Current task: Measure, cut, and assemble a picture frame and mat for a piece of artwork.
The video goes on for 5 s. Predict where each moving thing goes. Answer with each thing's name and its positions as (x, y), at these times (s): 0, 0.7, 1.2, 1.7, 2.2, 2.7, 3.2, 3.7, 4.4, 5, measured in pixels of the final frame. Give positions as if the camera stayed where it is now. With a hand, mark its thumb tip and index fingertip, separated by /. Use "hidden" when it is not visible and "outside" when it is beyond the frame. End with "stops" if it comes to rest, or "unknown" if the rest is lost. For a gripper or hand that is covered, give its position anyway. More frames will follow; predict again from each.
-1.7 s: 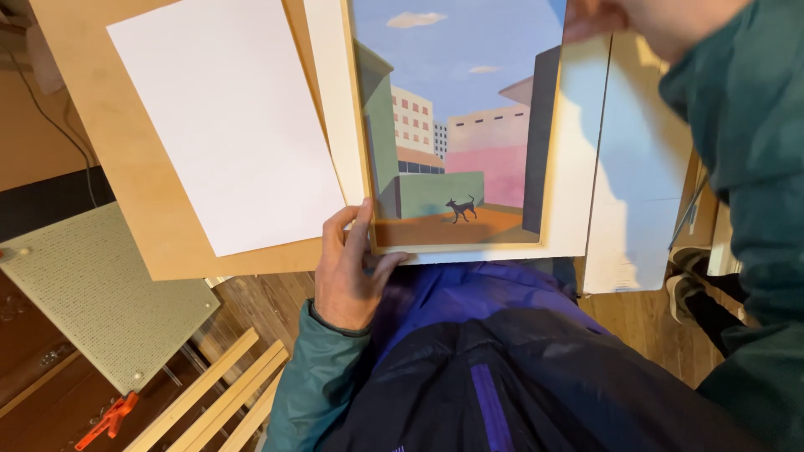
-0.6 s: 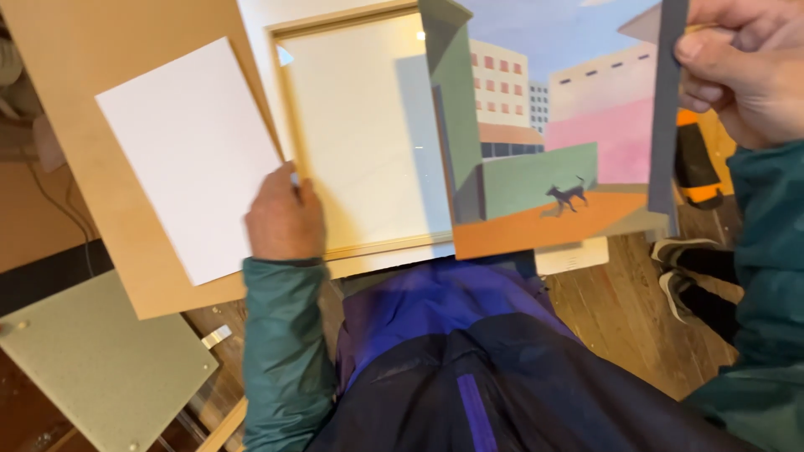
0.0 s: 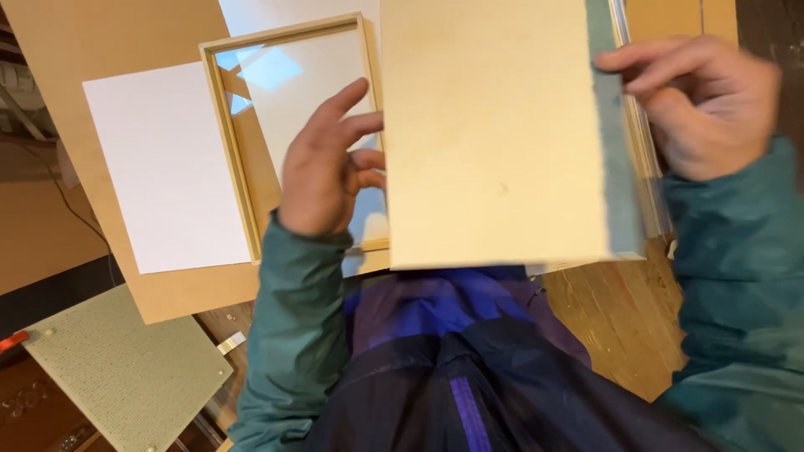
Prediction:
painting of a dog and buildings: (502, 119) (452, 93) (438, 50) stops
long metal straightedge: (638, 119) (638, 119) (644, 115) (554, 124) (554, 119) (557, 118) (559, 124) (558, 124) (564, 120) (547, 116)
left hand: (339, 121)/(358, 88) (381, 152)/(372, 107) (401, 153)/(370, 112) (501, 65)/outside (520, 57)/outside (521, 58)/outside (524, 58)/outside (525, 59)/outside (530, 76)/(528, 1) (542, 149)/(521, 37)
right hand: (632, 89)/(634, 80) (684, 214)/(715, 206) (665, 217)/(649, 214) (556, 250)/(547, 246) (546, 248)/(562, 248) (549, 247)/(569, 246) (556, 245)/(571, 249) (556, 250)/(572, 250) (557, 248)/(574, 250) (678, 168)/(720, 143)

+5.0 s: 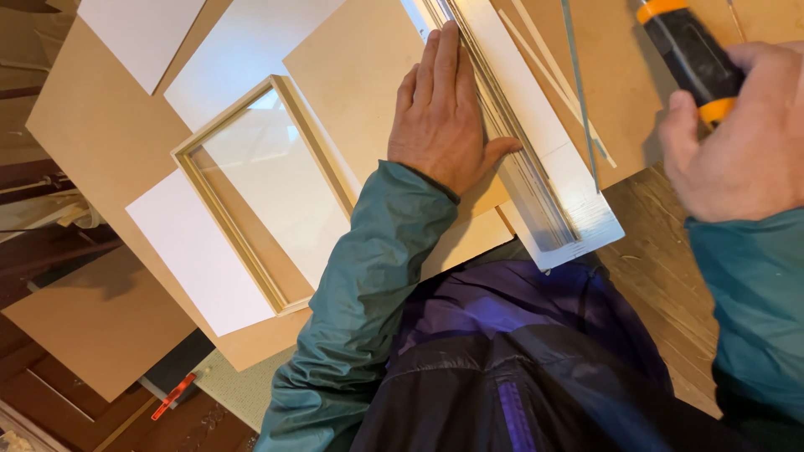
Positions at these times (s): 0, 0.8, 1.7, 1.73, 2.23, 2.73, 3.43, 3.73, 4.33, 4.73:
long metal straightedge: (496, 126) (491, 130) (494, 136) (495, 136) (499, 132) (500, 136) (503, 136) (502, 134) (499, 130) (481, 143)
orange and black utility knife: (691, 56) (510, 96) hidden hidden hidden hidden (543, 148) (573, 204) (651, 175) (620, 147)
left hand: (523, 144)/(456, 42) (521, 150)/(455, 42) (517, 145)/(460, 42) (517, 146)/(460, 43) (521, 150)/(459, 45) (521, 145)/(457, 43) (521, 143)/(455, 38) (520, 141)/(452, 38) (515, 139)/(450, 42) (469, 187)/(399, 109)
right hand: (697, 118)/(741, 77) (527, 142)/(525, 85) unknown

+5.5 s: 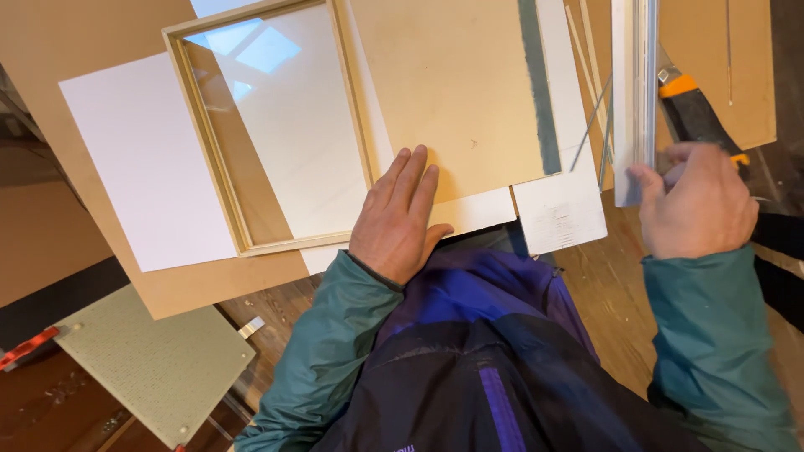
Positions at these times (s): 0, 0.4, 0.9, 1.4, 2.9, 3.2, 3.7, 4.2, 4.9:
painting of a dog and buildings: (455, 90) (465, 95) (407, 72) (400, 160) (423, 159) (412, 170) (403, 155) (400, 152) (393, 150)
light wooden frame with glass: (276, 126) (276, 126) (276, 126) (276, 126) (435, 157) (424, 169) (415, 155) (408, 152) (399, 151)
long metal straightedge: (634, 82) (635, 171) stops
left hand: (447, 230)/(432, 166) (447, 231)/(429, 171) (229, 160)/(198, 125) (240, 216)/(213, 193) (347, 260)/(329, 220) (345, 255)/(326, 215) (342, 243)/(322, 207) (342, 238)/(318, 205) (344, 237)/(320, 204)
right hand: (628, 170)/(667, 168) (562, 148)/(584, 118) (584, 139)/(664, 34) (474, 224)/(471, 206) (487, 219)/(495, 172) (489, 200)/(486, 170) (506, 196)/(511, 165) (479, 208)/(481, 167) (482, 205)/(486, 159)

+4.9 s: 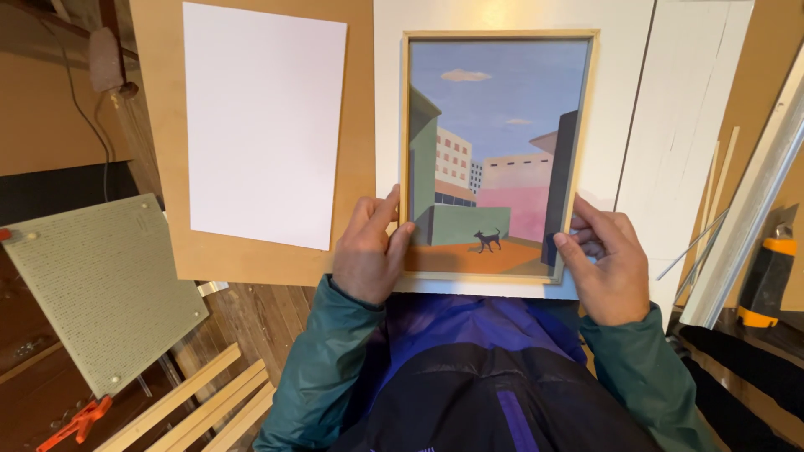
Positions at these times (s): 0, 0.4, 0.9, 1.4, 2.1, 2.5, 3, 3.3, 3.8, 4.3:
painting of a dog and buildings: (491, 157) (495, 158) (488, 177) (492, 184) (499, 187) (493, 182) (494, 178) (488, 175) (601, 216) (699, 238)
light wooden frame with glass: (492, 159) (495, 161) (488, 179) (492, 185) (499, 186) (493, 181) (494, 175) (487, 172) (561, 187) (650, 221)
left hand: (411, 228)/(400, 186) (412, 226)/(399, 186) (384, 219)/(387, 192) (393, 228)/(397, 202) (427, 228)/(397, 195) (426, 226)/(398, 195) (424, 225)/(400, 193) (406, 223)/(393, 190) (588, 298)/(597, 268) (709, 306)/(702, 273)
right hand: (561, 241)/(580, 199) (561, 242)/(575, 204) (599, 233)/(595, 203) (572, 244)/(578, 216) (557, 238)/(585, 213) (560, 231)/(583, 204) (561, 235)/(581, 205) (569, 232)/(576, 203) (589, 213)/(606, 162) (785, 224)/(741, 147)

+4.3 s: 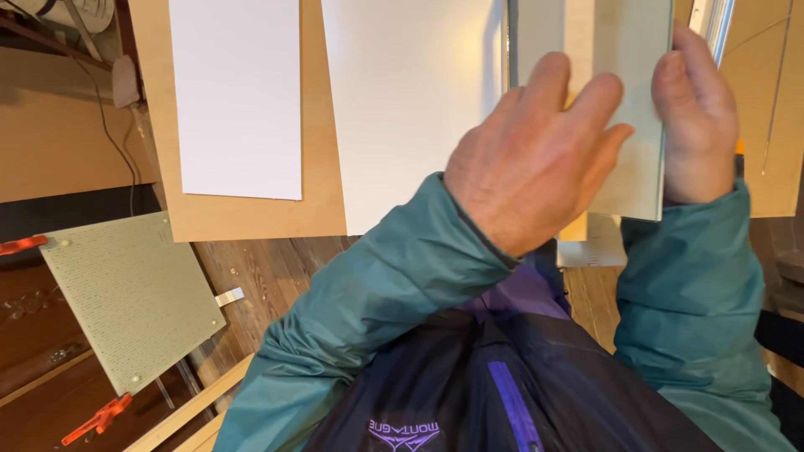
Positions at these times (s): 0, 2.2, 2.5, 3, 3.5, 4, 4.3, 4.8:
painting of a dog and buildings: (622, 100) hidden hidden outside outside stops
light wooden frame with glass: (575, 88) (448, 119) (437, 111) (437, 111) (437, 111) (437, 111) (440, 86) (427, 98)
left hand: (623, 138)/(604, 98) (377, 191)/(361, 156) (285, 188)/(228, 159) (261, 185)/(188, 166) (263, 184)/(187, 166) (372, 191)/(333, 148) (384, 176)/(364, 138) (426, 290)/(419, 267)
right hand: (687, 66)/(653, 23) outside outside outside outside (518, 177)/(549, 143) (513, 179)/(537, 145) (516, 288)/(524, 277)

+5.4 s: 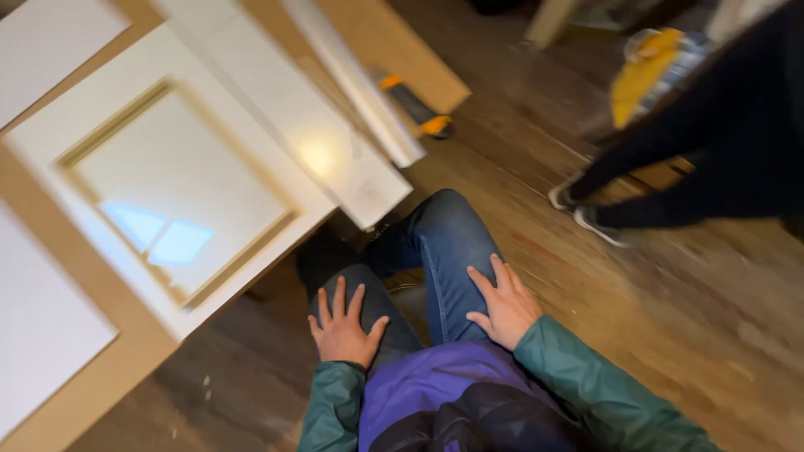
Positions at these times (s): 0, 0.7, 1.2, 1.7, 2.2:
left hand: (387, 322)/(362, 287) (453, 300)/(451, 260) (596, 170)/(581, 152) outside outside
right hand: (470, 319)/(470, 269) (540, 292)/(553, 246) outside outside outside

